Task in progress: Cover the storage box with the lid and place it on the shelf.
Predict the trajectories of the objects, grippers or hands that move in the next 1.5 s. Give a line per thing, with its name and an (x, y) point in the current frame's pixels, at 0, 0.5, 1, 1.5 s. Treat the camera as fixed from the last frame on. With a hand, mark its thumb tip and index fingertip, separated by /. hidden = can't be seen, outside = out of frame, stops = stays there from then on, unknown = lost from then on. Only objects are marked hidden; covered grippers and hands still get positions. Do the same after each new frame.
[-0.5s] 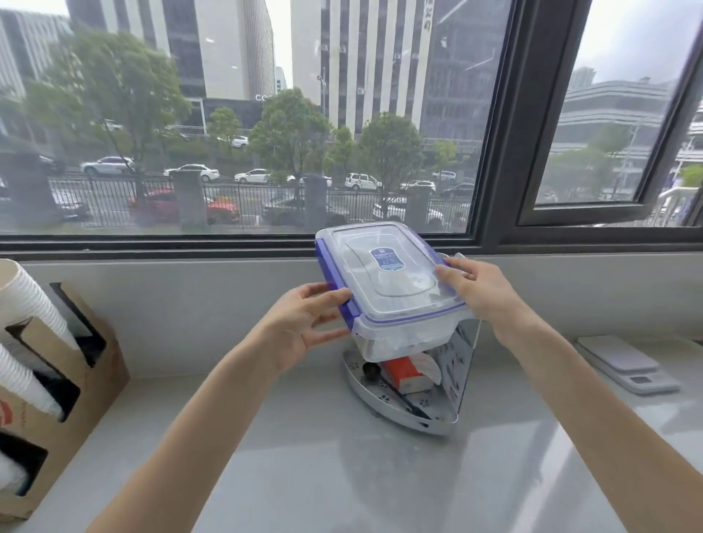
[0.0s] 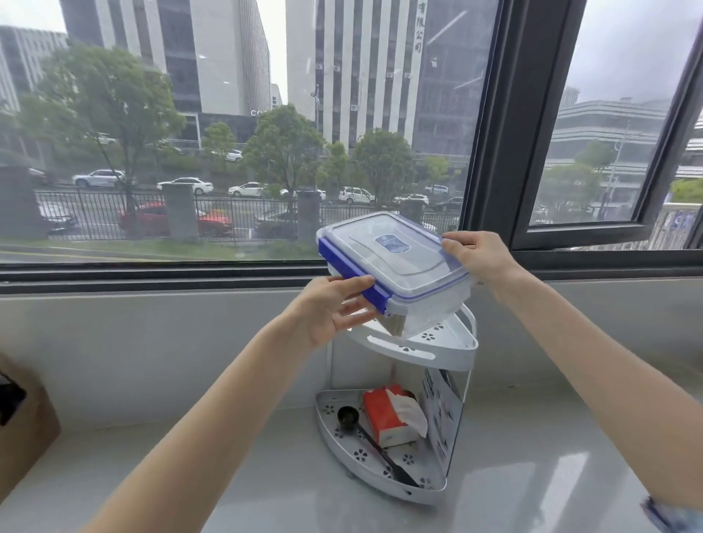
clear plastic storage box with blue-latched lid: (395, 270) (392, 292) (390, 296) (388, 299)
left hand: (375, 282)/(373, 279) (382, 301)/(381, 300) (381, 310)/(380, 305) (366, 303)/(371, 299)
right hand: (440, 239)/(439, 235) (427, 265)/(427, 264) (425, 271)/(423, 269) (424, 271)/(419, 268)

